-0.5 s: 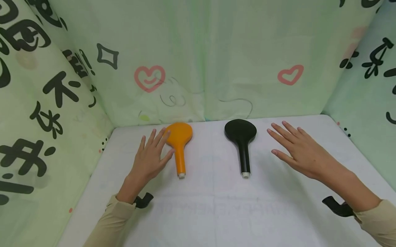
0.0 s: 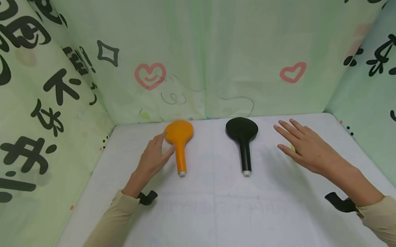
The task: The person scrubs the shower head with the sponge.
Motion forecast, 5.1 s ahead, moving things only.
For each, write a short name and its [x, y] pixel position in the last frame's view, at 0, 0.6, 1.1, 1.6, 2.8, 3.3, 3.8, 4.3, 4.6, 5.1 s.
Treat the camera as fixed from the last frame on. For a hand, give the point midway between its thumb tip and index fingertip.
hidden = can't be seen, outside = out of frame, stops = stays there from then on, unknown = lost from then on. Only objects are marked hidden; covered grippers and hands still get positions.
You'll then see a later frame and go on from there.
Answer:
orange shower head: [180, 140] [180, 140] [180, 140] [180, 140] [184, 140] [192, 132] [200, 134] [202, 144] [203, 144] [209, 136]
green and yellow sponge: [293, 148] [293, 148] [293, 148] [299, 145] [267, 131] [239, 124] [219, 112] [204, 129] [205, 129] [223, 101]
left hand: [177, 140] [185, 148] [186, 152] [187, 153] [186, 152] [194, 151] [202, 155] [205, 152] [206, 152] [206, 157]
right hand: [280, 137] [285, 136] [294, 136] [302, 141] [272, 133] [243, 130] [220, 117] [207, 138] [208, 138] [224, 109]

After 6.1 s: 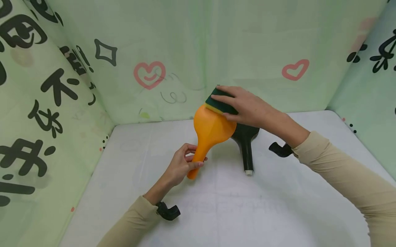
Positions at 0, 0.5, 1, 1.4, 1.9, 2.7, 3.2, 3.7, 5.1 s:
orange shower head: [209, 135] [206, 135] [201, 137] [202, 129] [203, 116] [194, 130] [202, 131] [196, 126] [201, 127]
green and yellow sponge: [221, 103] [215, 118] [209, 123] [218, 105] [205, 134] [212, 133] [220, 105] [212, 126] [220, 103]
right hand: [223, 109] [217, 125] [213, 132] [222, 113] [211, 142] [216, 141] [224, 113] [217, 134] [224, 112]

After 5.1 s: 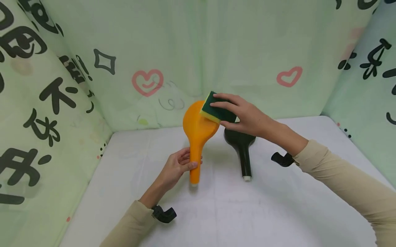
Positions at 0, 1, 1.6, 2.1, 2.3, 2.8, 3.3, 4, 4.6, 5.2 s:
orange shower head: [199, 132] [211, 139] [208, 135] [212, 138] [208, 136] [199, 143] [204, 132] [200, 128] [198, 138] [199, 133]
green and yellow sponge: [217, 109] [199, 115] [213, 101] [196, 119] [206, 101] [195, 128] [217, 94] [217, 96] [202, 115] [207, 98]
left hand: [204, 154] [210, 157] [206, 155] [209, 154] [206, 154] [205, 150] [202, 152] [205, 151] [212, 154] [213, 157]
right hand: [221, 117] [202, 117] [215, 100] [202, 122] [209, 106] [201, 135] [222, 95] [224, 95] [208, 123] [213, 104]

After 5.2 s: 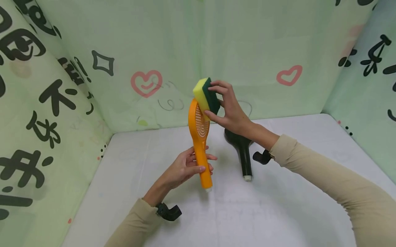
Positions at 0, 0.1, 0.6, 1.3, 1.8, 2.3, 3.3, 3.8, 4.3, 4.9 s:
green and yellow sponge: [206, 98] [203, 104] [198, 107] [197, 113] [206, 98] [197, 118] [198, 116] [206, 100] [198, 106] [213, 106]
left hand: [213, 156] [212, 154] [206, 152] [204, 149] [205, 152] [203, 151] [202, 153] stops
right hand: [212, 104] [210, 108] [206, 115] [204, 124] [211, 109] [205, 129] [204, 127] [210, 104] [201, 115] [219, 101]

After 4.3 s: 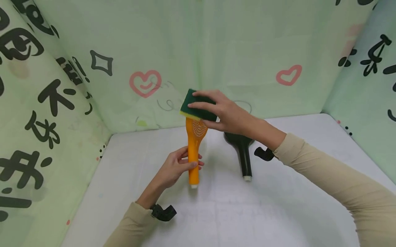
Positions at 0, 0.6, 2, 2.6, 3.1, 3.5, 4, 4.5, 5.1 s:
orange shower head: [196, 134] [194, 132] [189, 126] [192, 136] [195, 115] [200, 134] [197, 139] [195, 144] [203, 144]
green and yellow sponge: [198, 106] [213, 107] [207, 105] [189, 113] [190, 132] [210, 105] [206, 124] [202, 131] [200, 128]
left hand: [204, 155] [203, 156] [204, 150] [205, 150] [205, 146] [200, 150] [196, 152] [198, 153] [200, 154]
right hand: [202, 115] [219, 101] [214, 101] [196, 118] [197, 138] [213, 112] [211, 129] [207, 134] [205, 130]

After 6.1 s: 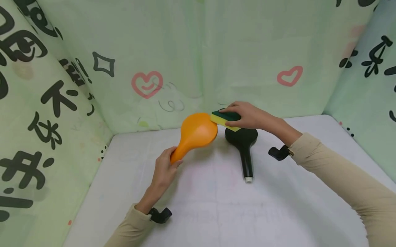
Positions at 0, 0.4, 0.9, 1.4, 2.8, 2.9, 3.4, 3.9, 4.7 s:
orange shower head: [193, 137] [184, 135] [175, 137] [170, 140] [165, 148] stops
green and yellow sponge: [226, 120] [232, 126] [234, 126] [235, 128] [237, 126] [237, 126] [239, 126] [243, 123] [262, 114]
left hand: [186, 154] [178, 153] [172, 155] [173, 157] [166, 162] [167, 162] [171, 165] [183, 152] [230, 142]
right hand: [228, 119] [235, 125] [237, 126] [238, 127] [240, 126] [240, 126] [242, 126] [247, 123] [264, 115]

